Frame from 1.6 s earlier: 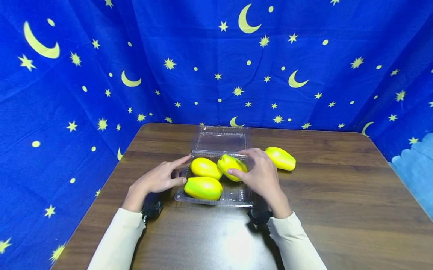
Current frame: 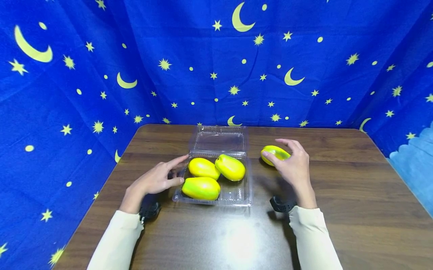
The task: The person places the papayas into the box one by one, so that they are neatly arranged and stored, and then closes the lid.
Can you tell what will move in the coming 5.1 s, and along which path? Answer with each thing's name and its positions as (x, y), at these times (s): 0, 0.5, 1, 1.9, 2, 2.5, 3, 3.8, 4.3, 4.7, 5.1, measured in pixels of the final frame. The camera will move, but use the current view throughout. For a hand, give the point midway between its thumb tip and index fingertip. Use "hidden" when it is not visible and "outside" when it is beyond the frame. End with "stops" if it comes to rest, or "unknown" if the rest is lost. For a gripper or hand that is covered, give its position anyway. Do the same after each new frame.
yellow-green papaya: (276, 155) (276, 155) (276, 156) (274, 156) (274, 156) (274, 156) (274, 156) (273, 153) (272, 146) (267, 147) (262, 146)
right hand: (269, 147) (271, 152) (271, 154) (272, 156) (272, 156) (273, 155) (273, 155) (272, 153) (271, 146) (266, 146) (260, 146)

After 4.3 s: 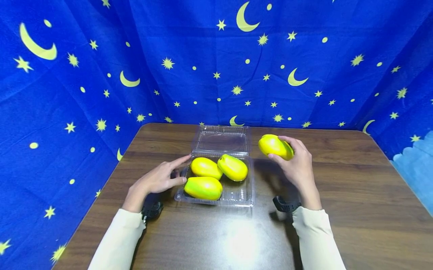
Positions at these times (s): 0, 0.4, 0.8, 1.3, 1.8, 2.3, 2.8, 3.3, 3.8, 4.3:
yellow-green papaya: (275, 147) (270, 147) (265, 147) (255, 149) (245, 154) (238, 161) (233, 172) (230, 178) (228, 180) (230, 182)
right hand: (274, 147) (269, 147) (263, 147) (253, 148) (244, 153) (234, 160) (229, 172) (227, 178) (224, 180) (227, 182)

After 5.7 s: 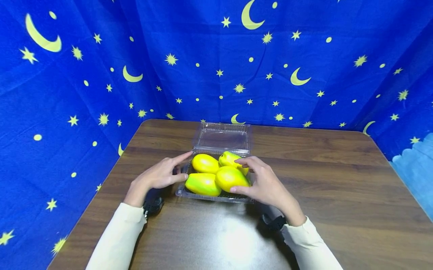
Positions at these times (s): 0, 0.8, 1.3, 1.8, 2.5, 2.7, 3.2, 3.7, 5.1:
right hand: (231, 177) (243, 161) (246, 151) (248, 147) (248, 151) (247, 153) (250, 153) (250, 153) (249, 149)

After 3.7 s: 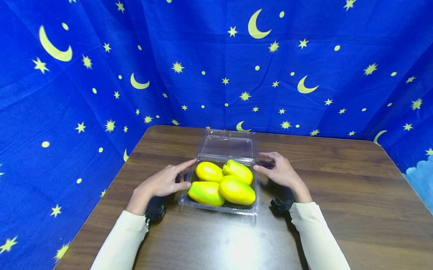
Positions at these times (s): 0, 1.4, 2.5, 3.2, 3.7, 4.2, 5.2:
clear plastic clamshell box: (223, 172) (223, 165) (223, 164) (224, 166) (224, 171) (224, 180) (222, 182)
left hand: (192, 173) (193, 173) (193, 174) (193, 174) (193, 174) (188, 172) (183, 174)
right hand: (255, 161) (254, 157) (255, 154) (262, 154) (263, 160) (266, 166) (261, 172)

